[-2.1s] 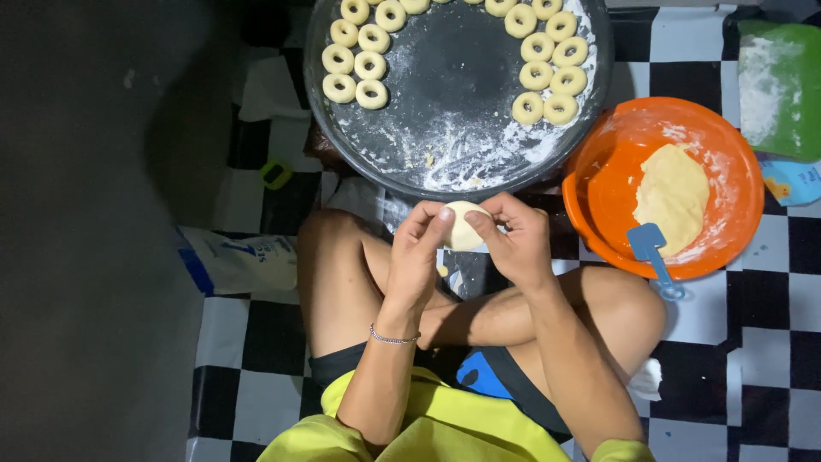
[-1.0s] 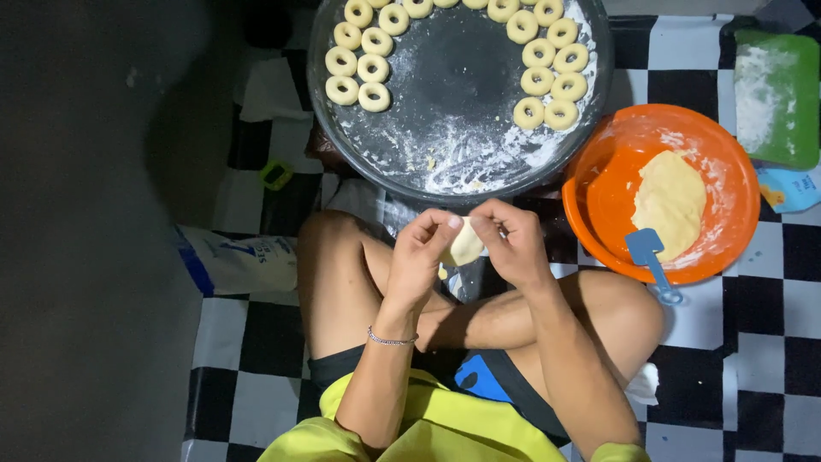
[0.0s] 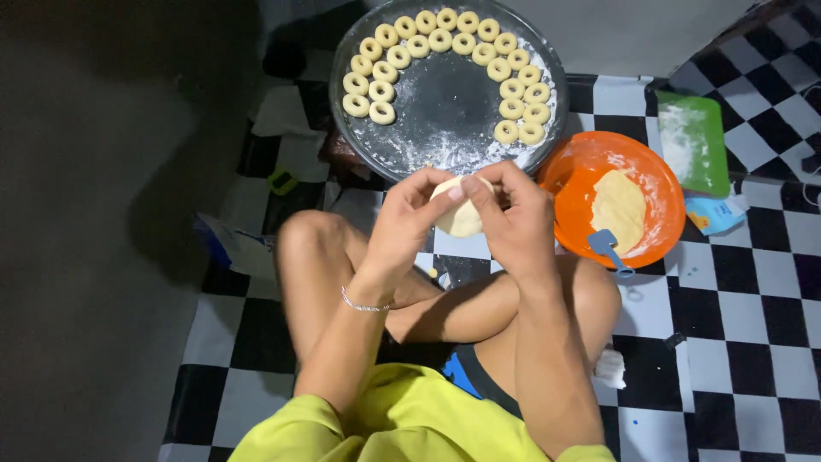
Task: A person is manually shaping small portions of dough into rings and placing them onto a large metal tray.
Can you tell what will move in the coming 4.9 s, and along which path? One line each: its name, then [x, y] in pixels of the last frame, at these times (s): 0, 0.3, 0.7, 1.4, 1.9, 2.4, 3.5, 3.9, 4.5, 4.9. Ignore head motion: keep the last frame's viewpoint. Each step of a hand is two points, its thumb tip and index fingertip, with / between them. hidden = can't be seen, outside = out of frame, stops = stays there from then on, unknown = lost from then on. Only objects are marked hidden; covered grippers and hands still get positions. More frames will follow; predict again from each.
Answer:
small piece of pale dough: [459, 208] [461, 209] [467, 191] [473, 204] [474, 205] [471, 202] [466, 211] [475, 213] [479, 208] [469, 202]
left hand: [461, 191]/[463, 187] [473, 191]/[478, 195] [473, 184]/[472, 189] [468, 185]/[470, 182] [468, 195]/[472, 191] [460, 188]/[461, 196] [463, 192]/[468, 192] [459, 186]/[466, 189] [470, 200]/[469, 210] [461, 189]/[461, 185]
right hand: [472, 180]/[470, 191] [482, 182]/[480, 187] [497, 164]/[485, 169] [485, 189]/[484, 191] [488, 187]/[480, 195] [466, 205]/[474, 183] [474, 201]/[476, 199] [479, 195]/[477, 196] [485, 191]/[483, 195] [469, 204]/[472, 187]

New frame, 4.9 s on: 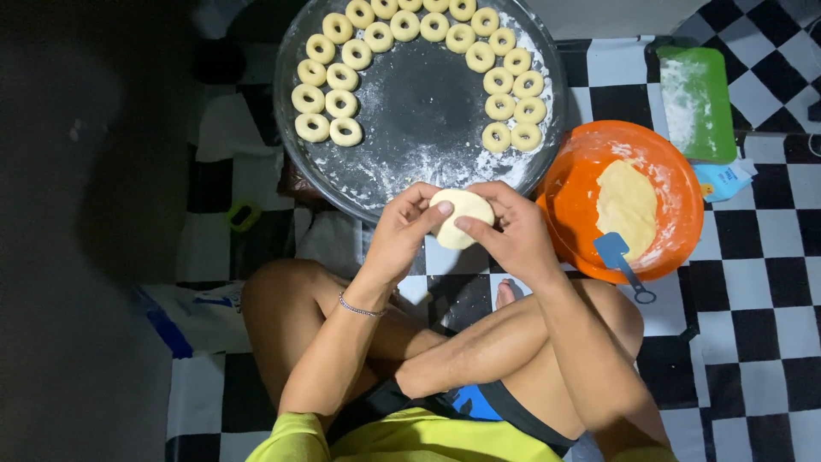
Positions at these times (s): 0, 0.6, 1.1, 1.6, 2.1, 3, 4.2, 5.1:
small piece of pale dough: [460, 217] [464, 214] [466, 217] [471, 212] [455, 218] [446, 226] [454, 215] [456, 227]
right hand: [461, 219]/[462, 201] [485, 199]/[476, 197] [460, 224]/[466, 209] [483, 202]/[477, 200] [477, 204]/[465, 193] [459, 214]/[461, 202] [465, 209]/[466, 212] [460, 217]/[463, 217]

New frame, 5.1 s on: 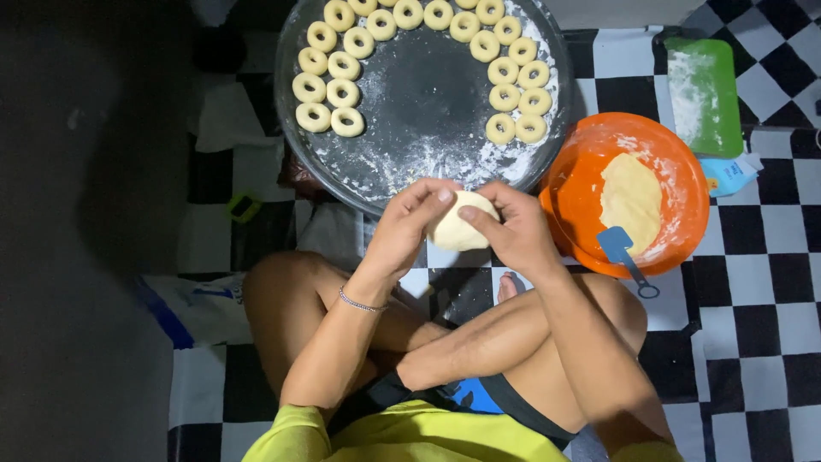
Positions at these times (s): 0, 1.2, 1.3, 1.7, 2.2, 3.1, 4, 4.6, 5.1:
left hand: [449, 192]/[460, 190] [445, 190]/[449, 188] [444, 191]/[449, 187] [448, 198]/[454, 195] [458, 205]/[459, 199] [448, 196]/[448, 196] [452, 197]/[454, 184] [440, 194]/[428, 161] [456, 209]/[443, 172]
right hand: [466, 210]/[468, 211] [456, 234]/[461, 197] [460, 228]/[463, 199] [473, 206]/[467, 213] [458, 228]/[462, 203] [467, 208]/[465, 190] [476, 206]/[473, 205] [466, 226]/[469, 226] [473, 207]/[466, 220]

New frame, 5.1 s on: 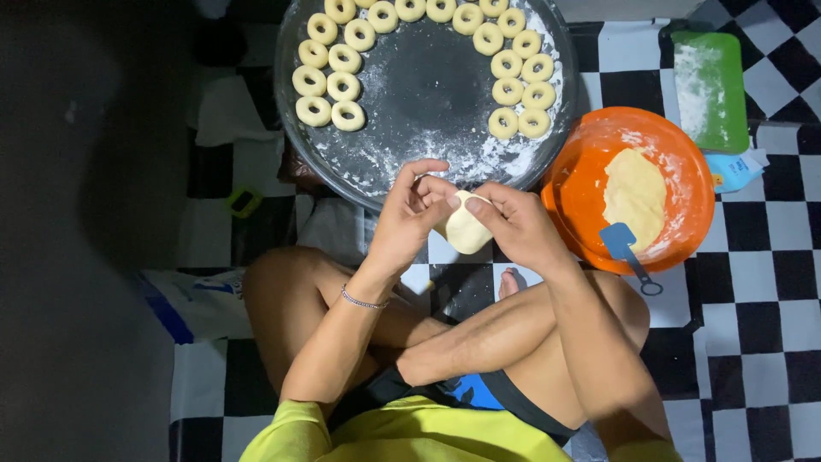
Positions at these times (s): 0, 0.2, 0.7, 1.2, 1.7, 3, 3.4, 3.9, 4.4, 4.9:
small piece of pale dough: [467, 222] [475, 212] [440, 197] [437, 183] [447, 190] [443, 187] [437, 194] [470, 188] [458, 191] [447, 196]
left hand: [457, 204]/[444, 166] [453, 193]/[446, 167] [410, 170]/[440, 176] [411, 192]/[428, 167] [452, 204]/[451, 176] [439, 185]/[449, 171] [442, 196]/[443, 177] [435, 183]/[455, 177] [453, 200]/[454, 175] [430, 183]/[432, 180]
right hand: [474, 201]/[467, 215] [484, 196]/[479, 201] [446, 217]/[445, 211] [440, 216]/[439, 212] [454, 204]/[464, 202] [452, 212]/[450, 199] [442, 228]/[445, 203] [475, 199]/[474, 186] [458, 210]/[476, 198] [448, 220]/[440, 196]

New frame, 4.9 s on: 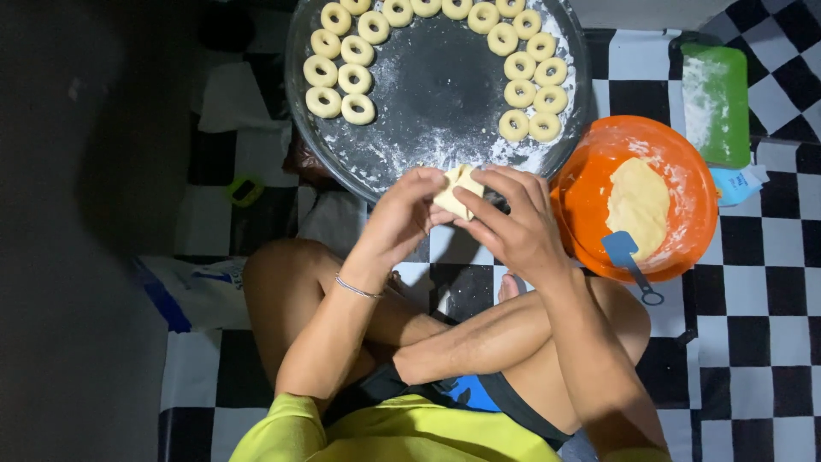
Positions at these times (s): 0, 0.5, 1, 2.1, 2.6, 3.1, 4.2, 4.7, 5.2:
small piece of pale dough: [458, 191] [465, 191] [455, 194] [460, 191] [459, 199] [458, 197] [477, 197] [475, 202] [488, 216]
left hand: [441, 178]/[443, 175] [458, 191]/[468, 168] [446, 185]/[435, 174] [454, 185]/[457, 171] [464, 200]/[456, 173] [459, 190]/[454, 175] [461, 190]/[473, 175] [468, 199]/[473, 183] [486, 221]/[463, 160]
right hand: [459, 216]/[453, 191] [468, 207]/[478, 200] [454, 217]/[452, 192] [471, 205]/[467, 194] [475, 200]/[485, 196] [468, 211]/[467, 198] [473, 208]/[486, 189] [475, 211]/[468, 197] [453, 209]/[465, 193]

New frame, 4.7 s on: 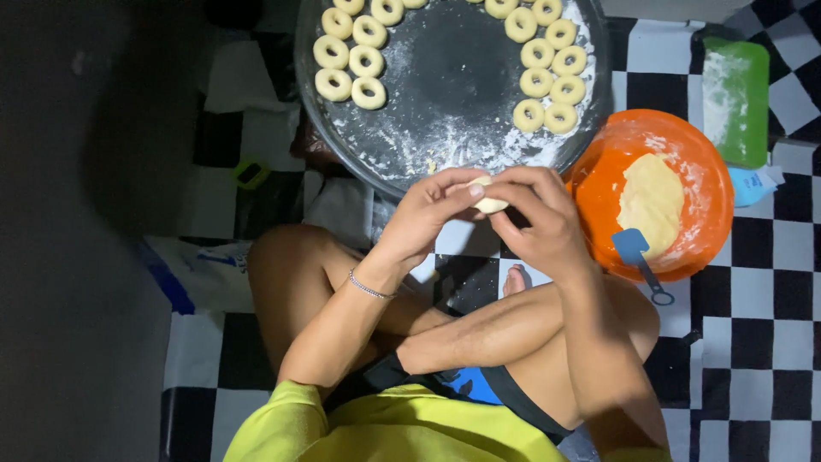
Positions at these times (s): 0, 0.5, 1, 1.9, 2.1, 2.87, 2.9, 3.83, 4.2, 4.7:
small piece of pale dough: [488, 195] [500, 210] [502, 216] [493, 221] [495, 215] [496, 218] [496, 218] [508, 211] [497, 215] [507, 219]
left hand: [480, 191]/[485, 175] [498, 215]/[476, 151] [504, 236]/[478, 148] [486, 232]/[470, 150] [493, 229]/[475, 152] [497, 229]/[475, 151] [496, 230]/[473, 150] [493, 212]/[476, 154] [498, 224]/[476, 150] [500, 230]/[477, 149]
right hand: [487, 204]/[481, 189] [465, 201]/[478, 185] [463, 213]/[480, 200] [464, 225]/[473, 201] [461, 215]/[476, 187] stops

